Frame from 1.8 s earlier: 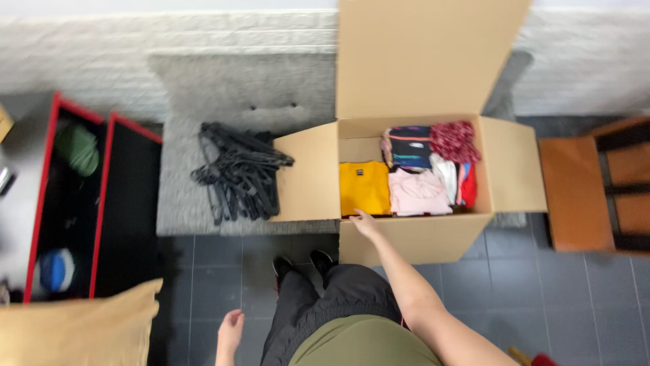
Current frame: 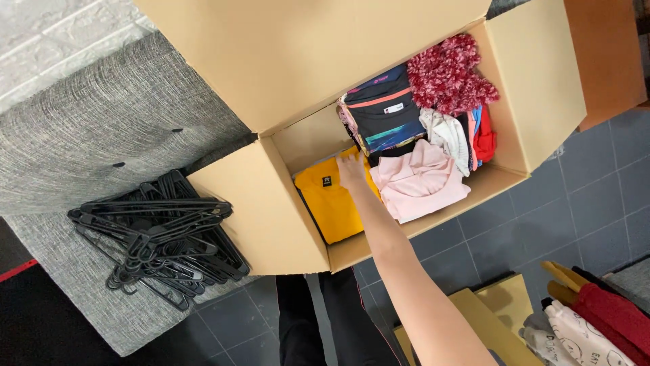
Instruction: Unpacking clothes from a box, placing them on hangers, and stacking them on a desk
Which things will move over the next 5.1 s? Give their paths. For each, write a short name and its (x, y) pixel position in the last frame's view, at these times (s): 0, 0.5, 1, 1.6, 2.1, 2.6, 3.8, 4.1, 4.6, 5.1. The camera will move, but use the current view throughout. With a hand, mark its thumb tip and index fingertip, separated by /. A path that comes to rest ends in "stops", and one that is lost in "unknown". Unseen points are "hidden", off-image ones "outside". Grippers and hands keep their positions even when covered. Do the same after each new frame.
yellow t-shirt: (335, 199) (340, 205) (348, 257) outside outside outside outside outside outside outside
right hand: (341, 181)/(338, 158) (340, 248)/(342, 239) (369, 285)/(354, 273) outside outside unknown

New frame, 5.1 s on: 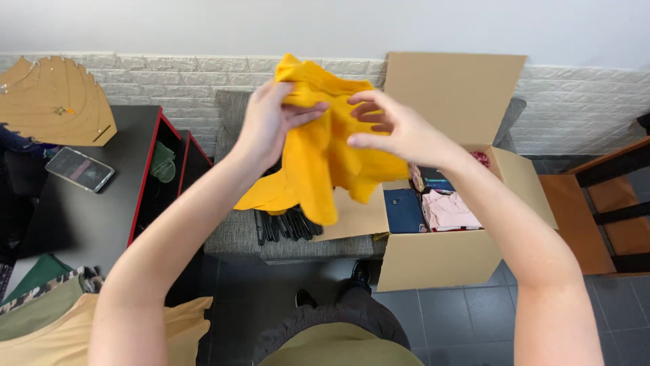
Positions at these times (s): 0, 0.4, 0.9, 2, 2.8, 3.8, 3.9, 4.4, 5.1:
yellow t-shirt: (320, 147) (294, 186) (316, 202) hidden (274, 271) (183, 256) (168, 290) outside outside
black plastic hanger: hidden hidden hidden (292, 173) (288, 163) (249, 169) (248, 178) (218, 298) (196, 353)
left hand: (296, 86)/(303, 78) (275, 102)/(293, 111) (283, 207)/(285, 208) unknown
right hand: (347, 142)/(349, 97) (325, 143)/(308, 140) (344, 149)/(333, 151) (303, 195)/(300, 194) (304, 159)/(307, 159) (259, 156)/(270, 155) (259, 167)/(269, 163) (222, 286)/(225, 278) (187, 341)/(206, 337)

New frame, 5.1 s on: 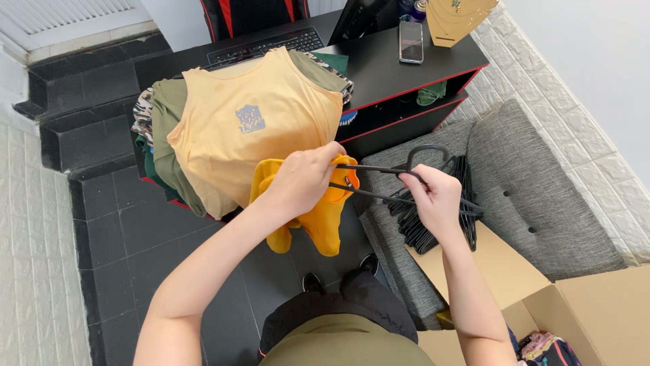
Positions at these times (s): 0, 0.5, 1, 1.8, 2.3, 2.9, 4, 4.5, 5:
yellow t-shirt: (310, 208) (269, 198) (276, 221) (254, 218) (265, 227) (294, 206) (290, 173) (235, 71) (248, 109)
black plastic hanger: (396, 183) (368, 175) (324, 192) (217, 202) (260, 185) (285, 170) (273, 126) outside (230, 39)
left hand: (331, 163)/(342, 155) (333, 175)/(328, 169) (298, 180)/(296, 172) (192, 211)/(191, 207) (246, 195)/(245, 190) (207, 239)/(208, 230) (199, 191)/(181, 175) (135, 82)/(139, 93) (157, 95)/(149, 95)
right hand: (402, 173)/(406, 185) (363, 165)/(377, 170) (313, 190)/(318, 190) (323, 137)/(315, 135) (278, 183)/(272, 161) (305, 149)/(304, 148) (348, 104)/(344, 103) outside (276, 51)/(281, 52)

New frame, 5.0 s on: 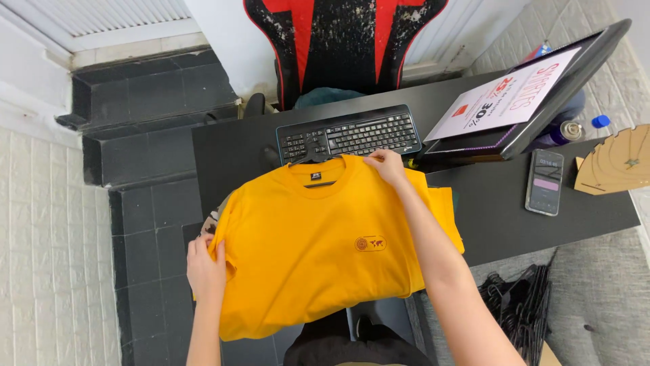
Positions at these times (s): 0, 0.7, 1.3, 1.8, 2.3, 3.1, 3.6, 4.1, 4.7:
yellow t-shirt: (323, 249) (356, 224) stops
black plastic hanger: (315, 163) (324, 173) hidden hidden hidden hidden hidden hidden hidden
left hand: (222, 241)/(213, 238) (368, 252)/(382, 252) (401, 315)/(396, 309) (411, 365)/(405, 365) outside outside outside outside outside
right hand: (362, 160)/(368, 158) (465, 311)/(459, 308) outside outside outside outside outside outside outside

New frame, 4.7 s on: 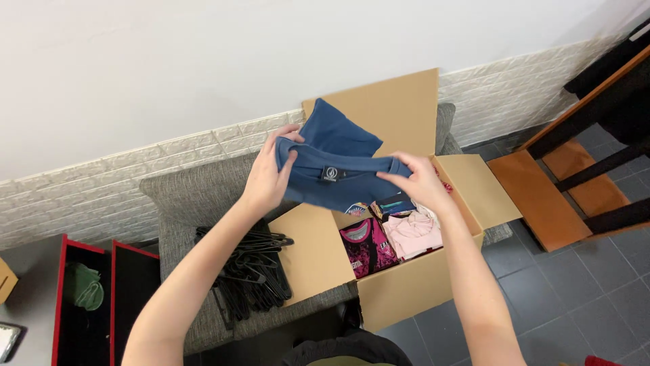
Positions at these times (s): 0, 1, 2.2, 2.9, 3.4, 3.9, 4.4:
blue t-shirt: (335, 168) (312, 200) (299, 218) (262, 201) (264, 221) (246, 254) (144, 337)
left hand: (294, 148)/(303, 136) (211, 135)/(213, 131) (289, 158)/(305, 137) (206, 160)/(209, 155) (254, 188)/(262, 173) (188, 265)/(190, 257) (78, 349)/(90, 348)
right hand: (376, 177)/(379, 166) (396, 146)/(398, 143) (353, 159)/(356, 149) (345, 225)/(333, 223) (262, 207)/(256, 186) (204, 185)/(192, 176) (187, 250)/(186, 266)

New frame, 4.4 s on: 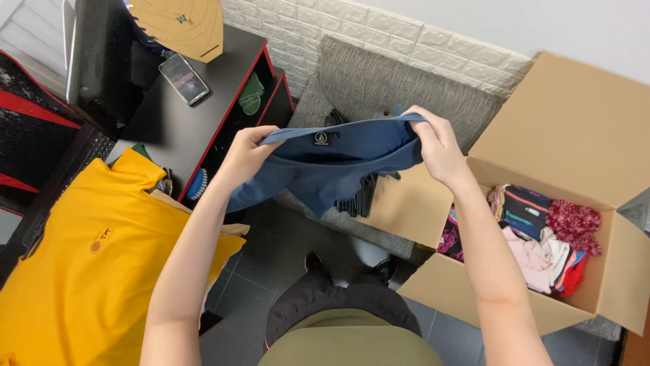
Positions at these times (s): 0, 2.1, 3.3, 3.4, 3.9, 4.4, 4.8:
blue t-shirt: (325, 163) (302, 213) (299, 195) (296, 202) (300, 232) (322, 207) (331, 142)
black plastic hanger: hidden (379, 115) (415, 155) (405, 172) (409, 193) (430, 176) (425, 131)
left hand: (281, 134)/(287, 140) (286, 241)/(284, 244) (282, 215)/(284, 215) (278, 221)/(282, 220) (282, 243)/(280, 242) (298, 216)/(299, 217) (311, 141)/(307, 156)
right hand: (414, 120)/(402, 133) (397, 119)/(393, 126) (430, 136)/(430, 146) (435, 155)/(427, 162) (427, 189)/(422, 192) (455, 168)/(448, 175) (445, 110)/(457, 123)

